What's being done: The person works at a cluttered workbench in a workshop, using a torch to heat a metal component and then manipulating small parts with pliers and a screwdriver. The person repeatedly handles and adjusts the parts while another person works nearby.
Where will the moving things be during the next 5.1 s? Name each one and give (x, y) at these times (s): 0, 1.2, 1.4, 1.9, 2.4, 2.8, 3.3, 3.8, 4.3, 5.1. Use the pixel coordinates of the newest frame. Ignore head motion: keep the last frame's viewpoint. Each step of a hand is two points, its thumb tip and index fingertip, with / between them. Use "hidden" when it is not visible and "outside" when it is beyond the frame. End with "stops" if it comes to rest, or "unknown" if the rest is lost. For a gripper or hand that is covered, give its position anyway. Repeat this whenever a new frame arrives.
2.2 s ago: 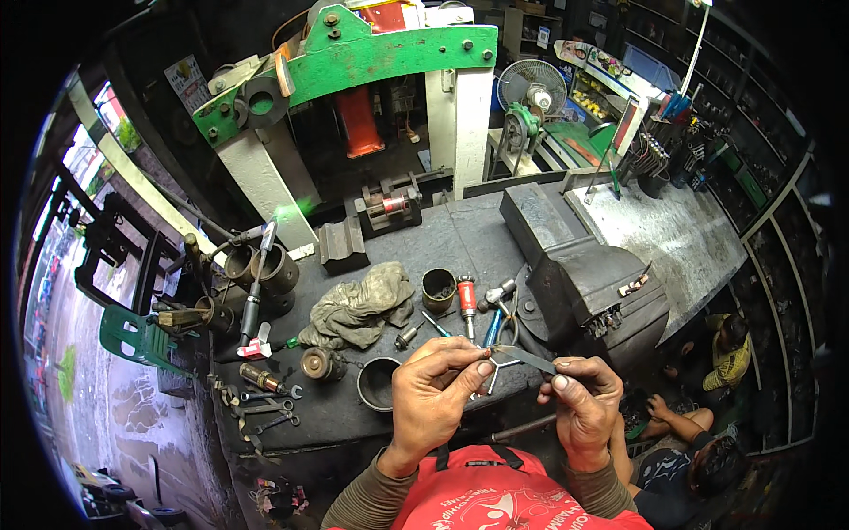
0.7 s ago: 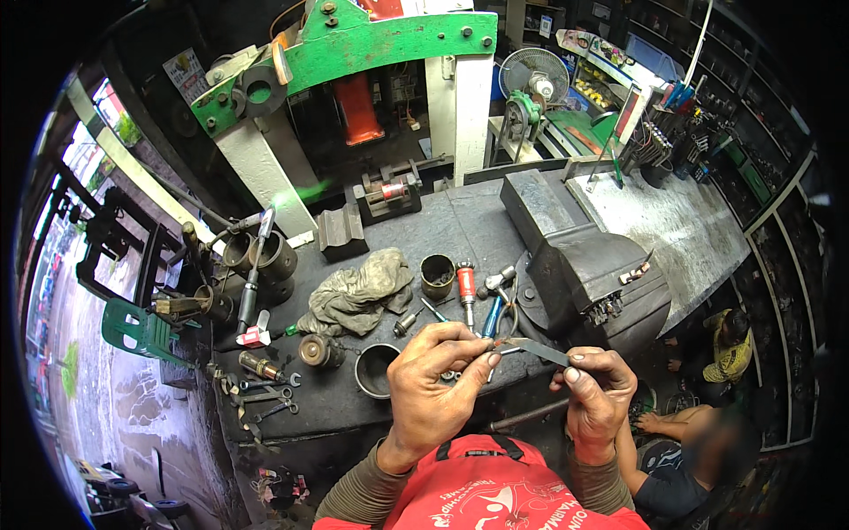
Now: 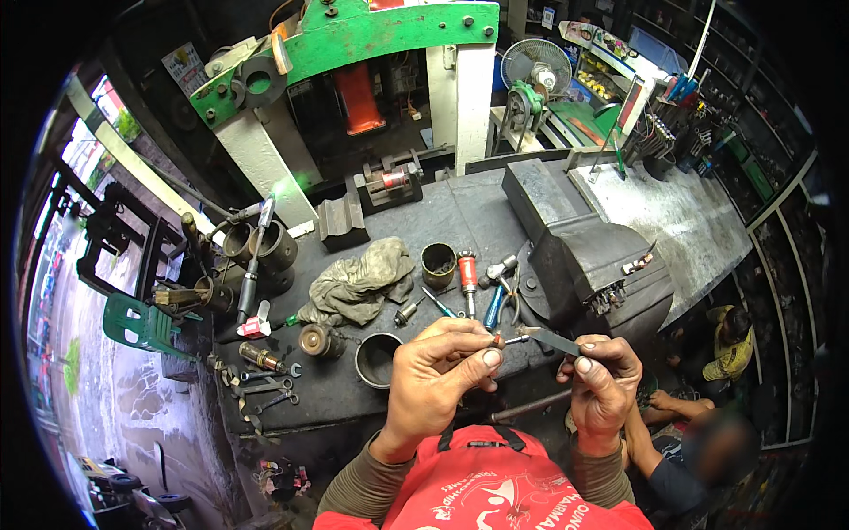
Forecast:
small carbon brush with copper lead: (499, 341) (507, 352) (507, 352) (514, 355) (519, 358) (521, 359) (521, 362) (528, 364) (531, 371) (542, 369)
flat metal scraper blade: (553, 341) (540, 345) (544, 344) (547, 346) (554, 350) (555, 353) (559, 355) (563, 363) (557, 375) (569, 375)
left hand: (494, 358)/(498, 343) (486, 358)/(504, 363) (487, 358)/(504, 365) (492, 362)/(510, 364) (497, 366)/(515, 367) (499, 366)/(515, 368) (501, 370)/(517, 372) (515, 375)/(521, 366) (513, 374)/(523, 358) (528, 374)/(535, 354)
right hand: (580, 364)/(586, 351) (567, 361)/(569, 348) (570, 362)/(572, 348) (572, 364)/(574, 350) (577, 368)/(581, 354) (578, 369)/(582, 355) (579, 371)/(583, 357) (598, 374)/(593, 361) (594, 368)/(582, 364) (607, 370)/(597, 364)

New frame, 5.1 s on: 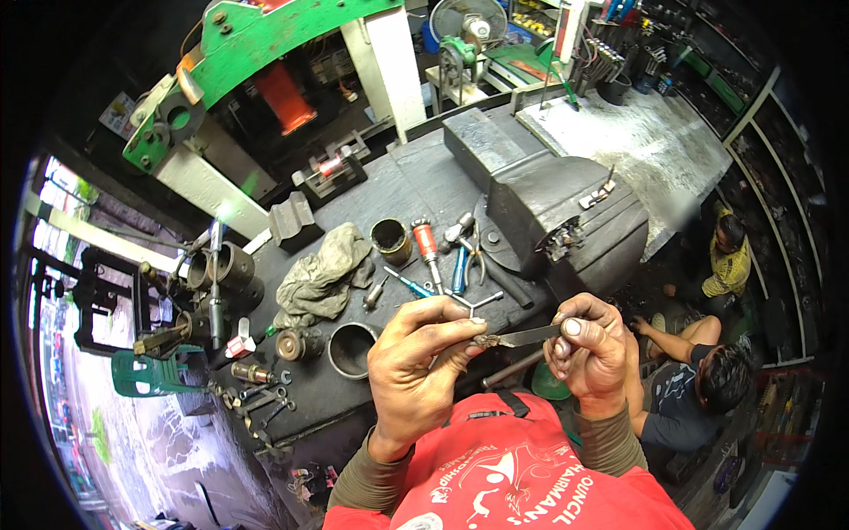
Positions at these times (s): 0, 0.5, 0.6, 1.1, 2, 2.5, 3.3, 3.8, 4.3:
small carbon brush with copper lead: (483, 341) (536, 210) (549, 181) (578, 206) stops
flat metal scraper blade: (531, 337) (645, 319) (655, 316) (663, 308) (440, 262) (434, 249) (472, 250) (456, 262) (456, 262)
left hand: (480, 344)/(478, 323) (511, 234)/(518, 212) (528, 200)/(534, 185) (553, 218)/(553, 207) (310, 391)/(313, 379) (282, 392)/(285, 385) (318, 377)/(318, 368) (301, 401)/(294, 391) (274, 409)/(273, 401)
right hand: (575, 324)/(561, 319) (669, 325)/(663, 315) (680, 323)/(673, 314) (686, 315)/(679, 309) (439, 270)/(441, 264) (447, 258)/(446, 253) (477, 268)/(478, 257) (352, 293)/(357, 276) (391, 253)/(405, 224)

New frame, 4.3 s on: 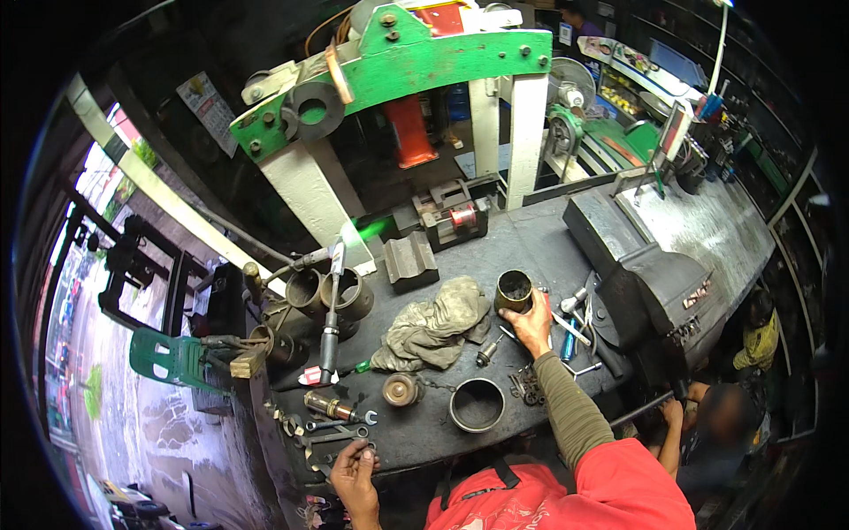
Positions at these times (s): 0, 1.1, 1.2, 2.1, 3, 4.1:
long soldering iron with dark handle: (332, 314) (406, 267) (405, 265) (516, 265) (552, 260) (347, 303)
left hand: (369, 452)/(366, 443) (333, 465)/(332, 458) (333, 464)/(332, 457) (354, 442)/(353, 435) (207, 434)/(205, 420) (384, 457)/(383, 447)
right hand: (503, 312)/(520, 287) (429, 300)/(436, 279) (433, 296)/(439, 275) (534, 246)/(538, 247) (600, 292)/(600, 265) (337, 340)/(349, 324)

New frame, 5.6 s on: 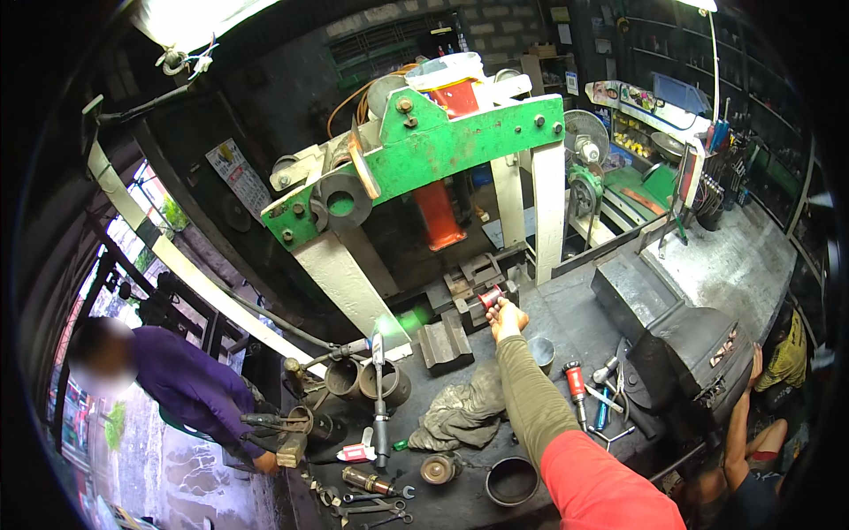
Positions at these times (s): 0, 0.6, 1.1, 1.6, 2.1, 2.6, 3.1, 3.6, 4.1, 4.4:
thin silver solder wire: (494, 307) (498, 308) (552, 416) (617, 480) (507, 428) (485, 417) (499, 421) (502, 417) (506, 420) (550, 434)
left hand: outside outside (554, 463)/(567, 438) (584, 500)/(589, 490) (586, 494)/(589, 482) (535, 512)/(536, 504) (553, 499)/(554, 490) (561, 504)/(557, 494) (564, 486)/(558, 475) (581, 472)/(580, 456)
right hand: (499, 295)/(498, 300) (501, 312)/(505, 322) (572, 454)/(582, 450) (686, 465)/(690, 461) (602, 429)/(597, 420) (508, 315)/(507, 295) (544, 313)/(543, 287) (518, 312)/(511, 287) (558, 341)/(551, 329) (607, 427)/(596, 416)

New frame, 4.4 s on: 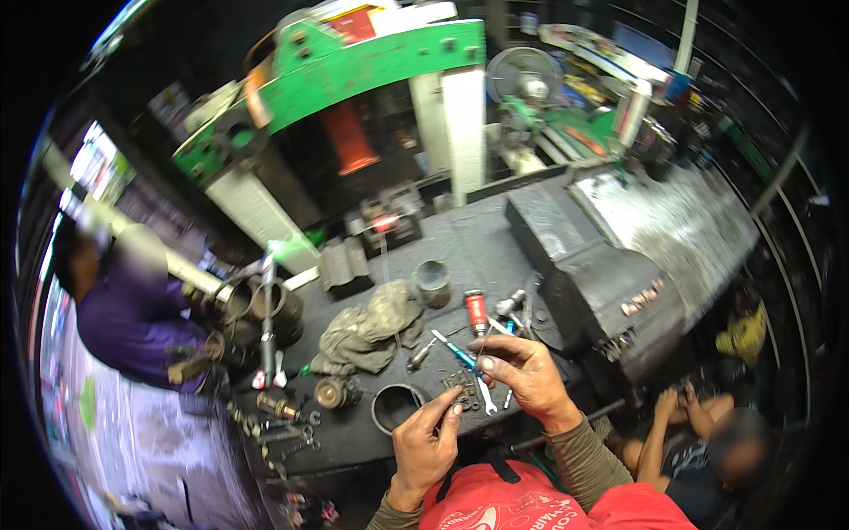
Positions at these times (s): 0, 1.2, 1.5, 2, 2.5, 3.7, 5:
long soldering iron with dark handle: (268, 323) (268, 323) (268, 323) (278, 321) (342, 274) (340, 285) (337, 287)
thin silver solder wire: (444, 364) (430, 325) (415, 312) (408, 259) (440, 349) (365, 391) (365, 391)
left hand: (457, 410)/(456, 391) (503, 396)/(509, 386) (490, 425)/(487, 409) (477, 437)/(479, 424) (483, 445)/(486, 437) (251, 283)/(247, 281) (256, 284)/(254, 282)
right hand: (482, 362)/(473, 348) (495, 420)/(484, 393) (315, 392)/(318, 373) (270, 358)/(279, 354) (357, 299)/(374, 284) (359, 304)/(362, 294) (358, 308)/(360, 297)

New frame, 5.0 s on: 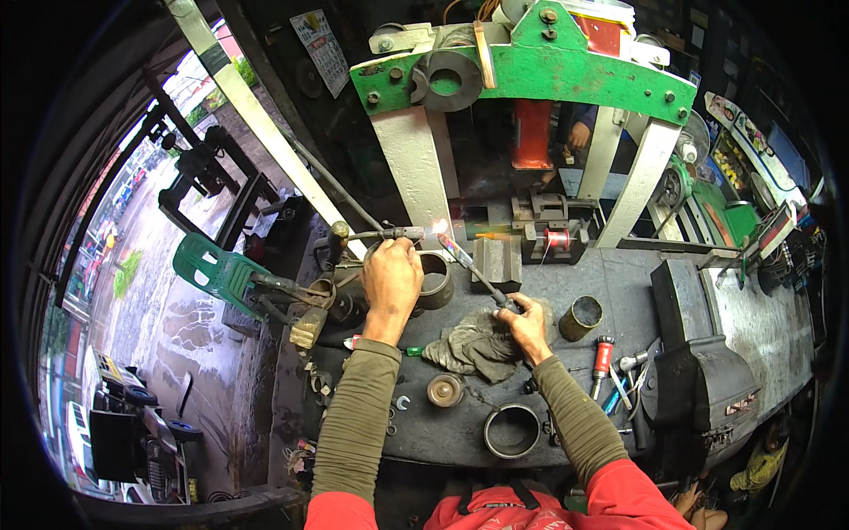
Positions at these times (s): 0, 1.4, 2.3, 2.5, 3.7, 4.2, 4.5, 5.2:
left hand: (413, 250)/(410, 247) (501, 467)/(491, 427) (342, 229)/(330, 223) (344, 241)/(331, 231) (333, 236)/(338, 227) stops
right hand: (497, 312)/(501, 301) (504, 307)/(508, 305) (506, 317)/(515, 311) (506, 319)/(517, 312) (496, 317)/(501, 312) stops

